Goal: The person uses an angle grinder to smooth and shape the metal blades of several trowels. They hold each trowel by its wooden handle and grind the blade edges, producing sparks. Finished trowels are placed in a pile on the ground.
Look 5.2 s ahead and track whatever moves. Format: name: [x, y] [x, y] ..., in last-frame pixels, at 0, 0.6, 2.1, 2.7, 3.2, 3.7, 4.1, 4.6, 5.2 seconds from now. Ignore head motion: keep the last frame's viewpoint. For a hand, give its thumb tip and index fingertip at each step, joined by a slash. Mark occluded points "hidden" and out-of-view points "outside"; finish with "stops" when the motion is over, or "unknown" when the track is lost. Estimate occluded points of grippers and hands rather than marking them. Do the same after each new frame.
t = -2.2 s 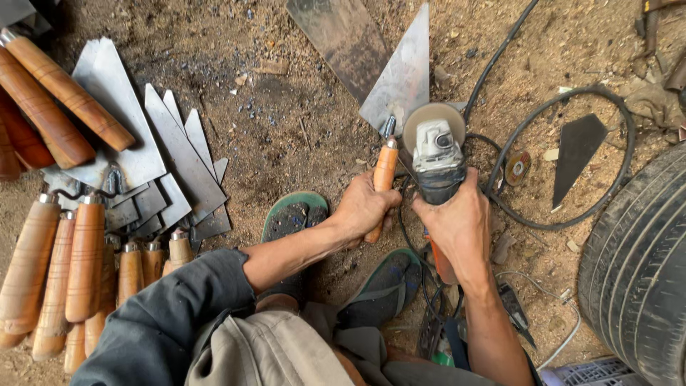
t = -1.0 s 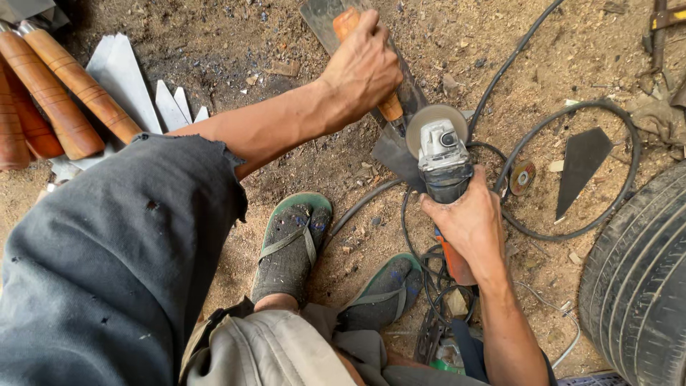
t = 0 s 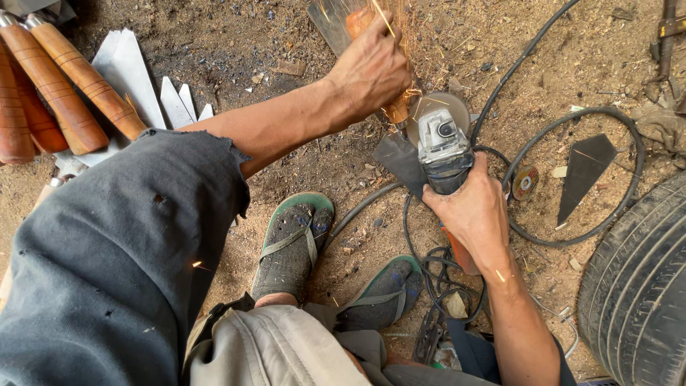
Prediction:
angle grinder: [447, 172] [443, 159] [448, 175] [450, 174] [464, 173] [439, 205] [439, 202] [449, 206] [479, 218]
trowel with orange wooden handle: [402, 127] [402, 127] [402, 126] [401, 124] [395, 127] [201, 96] hidden hidden hidden
trowel with orange wooden handle: [124, 94] [124, 94] [124, 94] [124, 94] [124, 94] [124, 94] [124, 94] [120, 226] [376, 137]
left hand: [385, 77]/[368, 76] [383, 83]/[372, 73] [378, 84]/[364, 80] [372, 89]/[356, 89] [347, 120]/[358, 95] [222, 155]/[193, 143] outside [131, 238]/[119, 218] [367, 210]/[365, 191]
right hand: [428, 187]/[465, 164] [422, 179]/[465, 150] [425, 189]/[462, 168] [427, 189]/[463, 169] [435, 187]/[468, 165] [424, 209]/[429, 183] [426, 215]/[416, 212] [439, 216]/[427, 211] [453, 234]/[460, 223]

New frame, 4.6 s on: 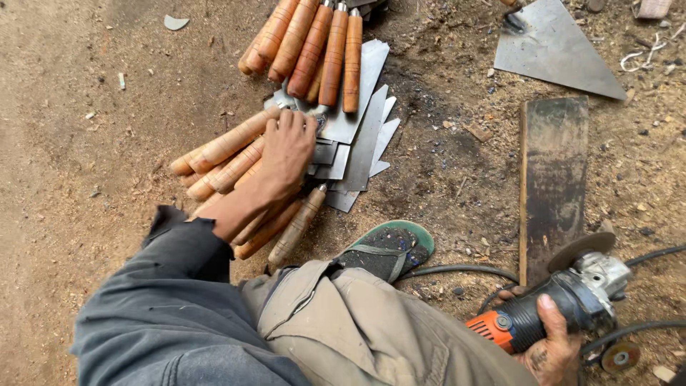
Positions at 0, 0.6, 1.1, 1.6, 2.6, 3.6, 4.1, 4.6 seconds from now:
angle grinder: [557, 300] [590, 327] [547, 290] [548, 289] [568, 276] [586, 258] [588, 256] [587, 271]
trowel with orange wooden handle: [305, 129] [526, 203] [534, 216] [538, 224] [537, 223] [540, 220] stops
left hand: [302, 142]/[307, 124] [481, 250]/[485, 236] [503, 274]/[510, 255] [506, 279]/[511, 263] [506, 276]/[511, 261] [506, 270]/[508, 255] [509, 268]/[514, 254] [512, 274]/[513, 259]
right hand: [544, 300]/[527, 292] [554, 322]/[564, 320] [520, 288]/[561, 298] [520, 286]/[566, 297] [538, 270]/[587, 284] [556, 261]/[613, 266] [559, 256]/[617, 263] [552, 271]/[601, 278]

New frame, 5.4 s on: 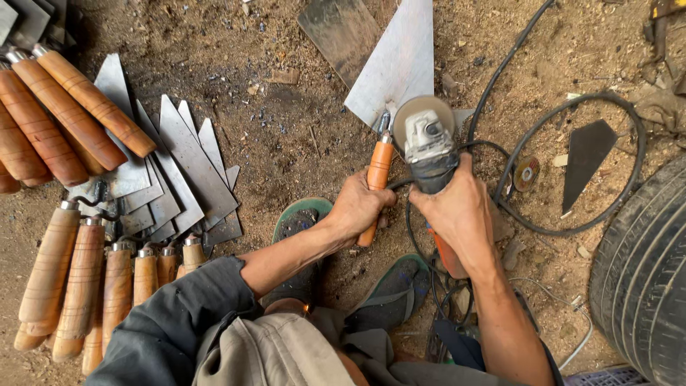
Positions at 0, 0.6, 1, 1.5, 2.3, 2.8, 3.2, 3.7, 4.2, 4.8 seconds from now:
angle grinder: [434, 172] [428, 183] [453, 177] [448, 173] [444, 154] [440, 140] [434, 129] [431, 129] [434, 126] [434, 140]
trowel with orange wooden handle: [385, 129] [384, 132] [383, 131] [392, 98] stops
left hand: [395, 199]/[389, 183] [394, 199]/[389, 184] [384, 201]/[380, 181] [349, 63]/[338, 66] [368, 41]/[346, 46] [369, 44]/[349, 44] [369, 42]/[351, 42] [372, 45]/[349, 44] stops
right hand: [414, 192]/[448, 167] [411, 200]/[450, 172] [428, 193]/[462, 172] [424, 192]/[459, 166] [424, 176]/[464, 142] [423, 161]/[461, 130] [416, 153]/[456, 116] [413, 149]/[451, 117] [412, 146]/[450, 115] [414, 160]/[453, 131]

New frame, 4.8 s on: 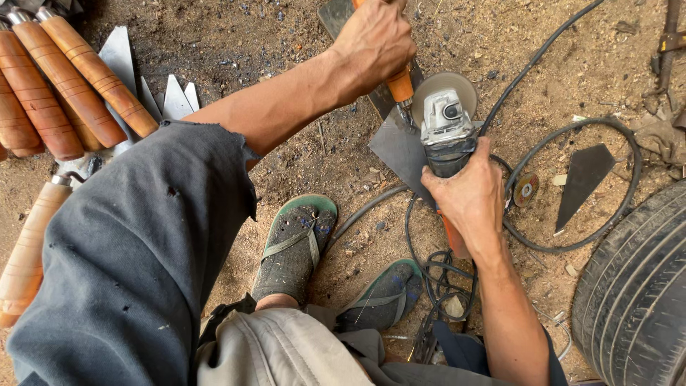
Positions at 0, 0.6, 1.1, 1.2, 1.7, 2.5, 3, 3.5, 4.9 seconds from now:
angle grinder: [449, 153] [450, 157] [448, 161] [451, 162] [448, 148] [447, 126] [492, 175] [462, 191] [454, 194]
trowel with orange wooden handle: [405, 108] [402, 105] [403, 105] [403, 104] [402, 103] [398, 103] [189, 56] hidden [158, 110]
left hand: [394, 52]/[371, 51] [391, 46]/[367, 52] [389, 51]/[364, 53] [392, 48]/[366, 51] [391, 50]/[366, 51] [385, 51]/[359, 47] [185, 116]/[158, 86] outside [73, 290]/[47, 281]
right hand: [428, 171]/[468, 147] [427, 175]/[469, 153] [426, 174]/[465, 155] [426, 175]/[463, 157] [422, 166]/[466, 140] [421, 146]/[459, 119] [468, 176]/[480, 162] [440, 194]/[449, 179] [436, 201]/[446, 181]

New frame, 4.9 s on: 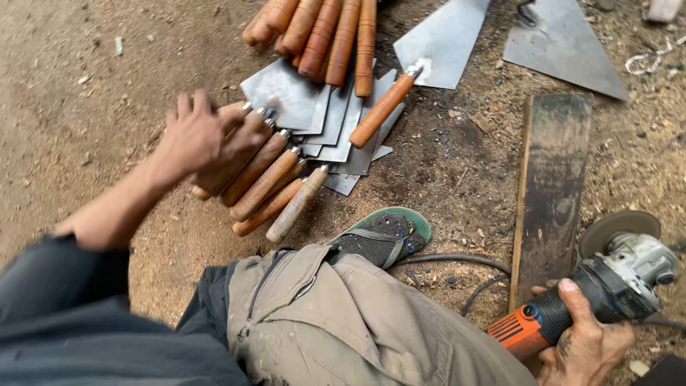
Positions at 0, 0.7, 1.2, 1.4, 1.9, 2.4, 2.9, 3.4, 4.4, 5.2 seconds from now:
angle grinder: [587, 292] [565, 287] [575, 300] [561, 290] [513, 209] [511, 247] [534, 249] [545, 271] [558, 299] [559, 297]
trowel with orange wooden handle: [413, 73] [413, 73] [409, 75] [380, 26] [381, 33] [378, 21] [375, 11] stops
trowel with pale wooden handle: [249, 107] [291, 153] [304, 149] [304, 149] [304, 149] [304, 149] [316, 132] [361, 145] [565, 235] [568, 233]
stack of wooden-handled trowels: [295, 150] [317, 176] [338, 171] stops
left hand: [252, 140]/[236, 124] [302, 181]/[293, 140] [386, 126]/[381, 105] [382, 61]/[379, 26] [383, 86]/[379, 80] [336, 53]/[335, 55] [323, 140]/[308, 130] [339, 155]/[334, 147] [519, 289]/[527, 268] [520, 287]/[529, 266]
right hand: [567, 284]/[584, 277] [546, 278]/[567, 269] [554, 298]/[569, 291] [540, 285]/[557, 276] [483, 214]/[497, 203] [483, 248]/[493, 240] [506, 250]/[517, 244] [519, 263]/[528, 257] [533, 295]/[573, 309] [534, 295]/[582, 307]

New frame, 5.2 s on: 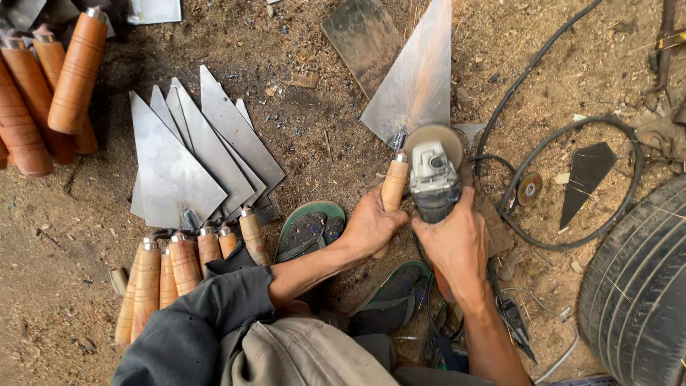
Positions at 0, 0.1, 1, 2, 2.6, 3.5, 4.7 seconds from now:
angle grinder: [435, 199] [434, 201] [440, 177] [446, 166] [442, 176] [441, 177] [446, 190]
right hand: [417, 214]/[455, 193] [416, 216]/[455, 195] [419, 194]/[469, 166] [427, 183]/[466, 157] [422, 191]/[462, 171] [421, 193]/[459, 172] [424, 204]/[460, 187]

